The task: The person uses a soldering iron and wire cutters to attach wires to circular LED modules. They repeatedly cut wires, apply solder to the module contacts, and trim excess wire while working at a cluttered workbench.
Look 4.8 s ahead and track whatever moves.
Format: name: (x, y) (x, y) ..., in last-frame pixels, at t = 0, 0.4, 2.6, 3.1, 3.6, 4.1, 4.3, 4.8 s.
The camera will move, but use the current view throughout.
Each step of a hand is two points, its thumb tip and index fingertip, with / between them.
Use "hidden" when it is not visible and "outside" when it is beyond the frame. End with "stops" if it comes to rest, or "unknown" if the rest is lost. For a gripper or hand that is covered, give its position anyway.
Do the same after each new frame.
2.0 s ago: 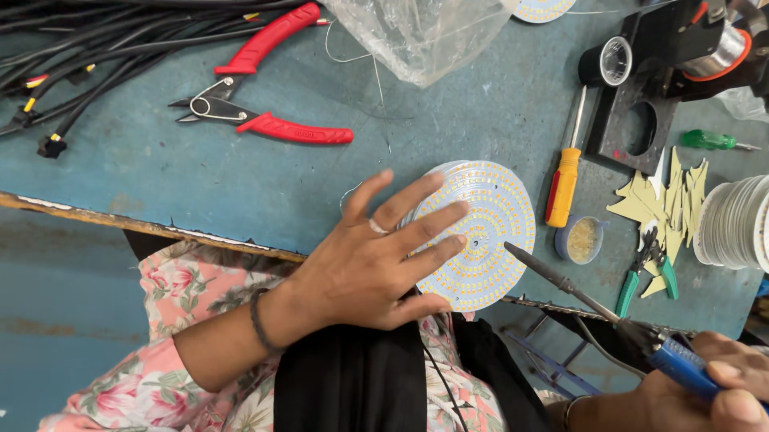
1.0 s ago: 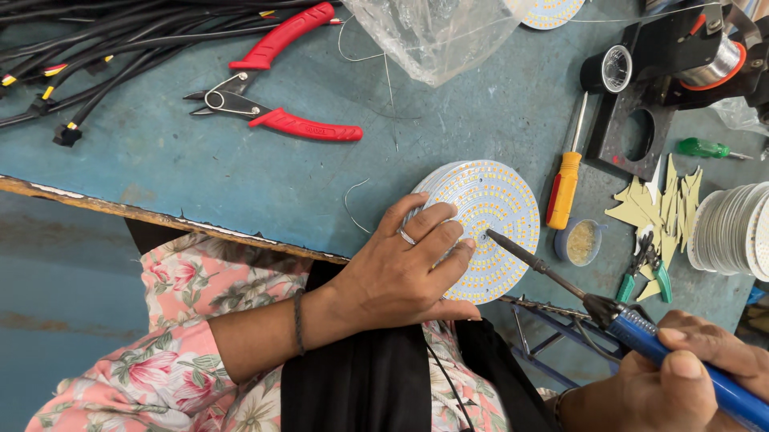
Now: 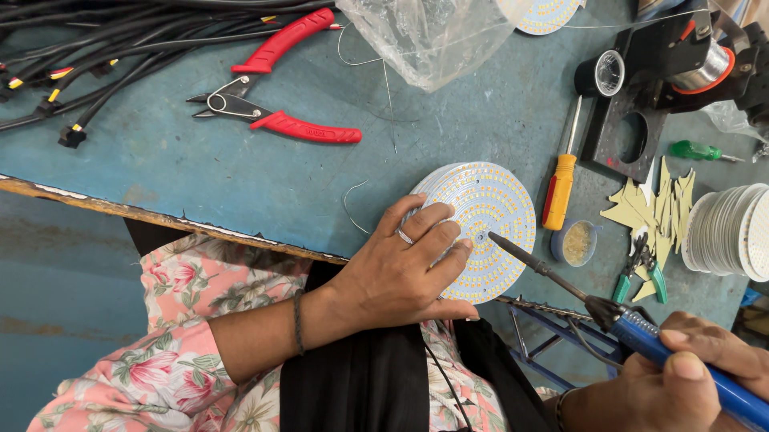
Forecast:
blue soldering iron: (627, 326) (628, 323) hidden (633, 280) (587, 303) (585, 319) (585, 318) (588, 325)
left hand: (470, 318)/(464, 245) (471, 319)/(465, 244) (458, 246)/(460, 234) stops

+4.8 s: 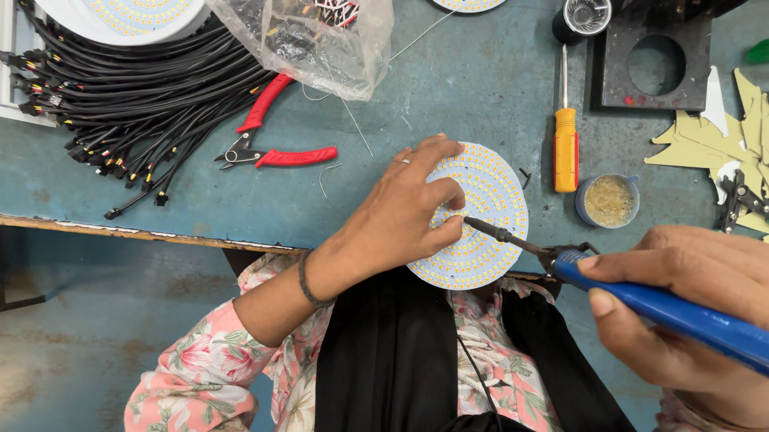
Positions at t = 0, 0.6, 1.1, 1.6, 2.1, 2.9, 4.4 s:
blue soldering iron: (577, 268) (593, 281) (612, 270) (597, 262) hidden hidden hidden
round white LED module: (463, 216) (463, 216) (463, 216) (463, 216) (463, 216) (456, 224) outside
left hand: (454, 222)/(452, 204) (455, 218)/(453, 205) (454, 221)/(454, 204) (454, 222)/(451, 205) (450, 258)/(452, 211) (416, 278)/(434, 262) (454, 82)/(475, 49)
right hand: (586, 278)/(592, 254) (609, 304)/(616, 273) (629, 290)/(641, 261) (616, 276)/(632, 251) outside outside (559, 280)/(573, 243)

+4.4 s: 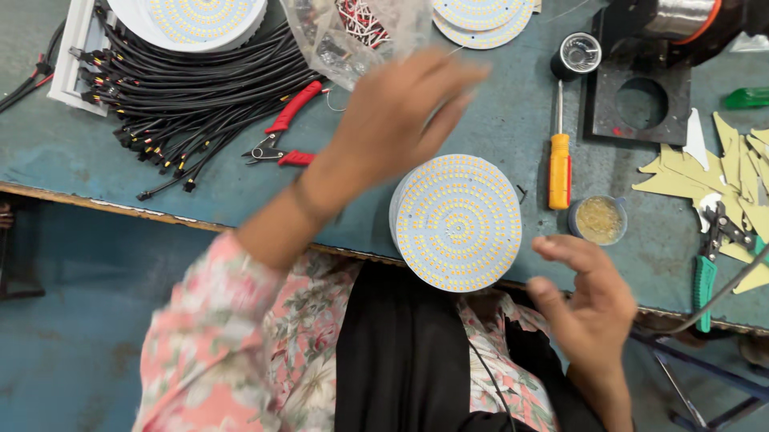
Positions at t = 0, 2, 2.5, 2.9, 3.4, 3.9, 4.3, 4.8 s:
blue soldering iron: hidden hidden outside outside (671, 244) (668, 309) (532, 334) (525, 305)
left hand: (449, 100)/(467, 73) (346, 160)/(341, 158) (393, 193)/(387, 189) (380, 208)/(375, 205) (388, 203)/(380, 200) (580, 401)/(592, 360) (559, 372)/(566, 367) (506, 334)/(526, 342)

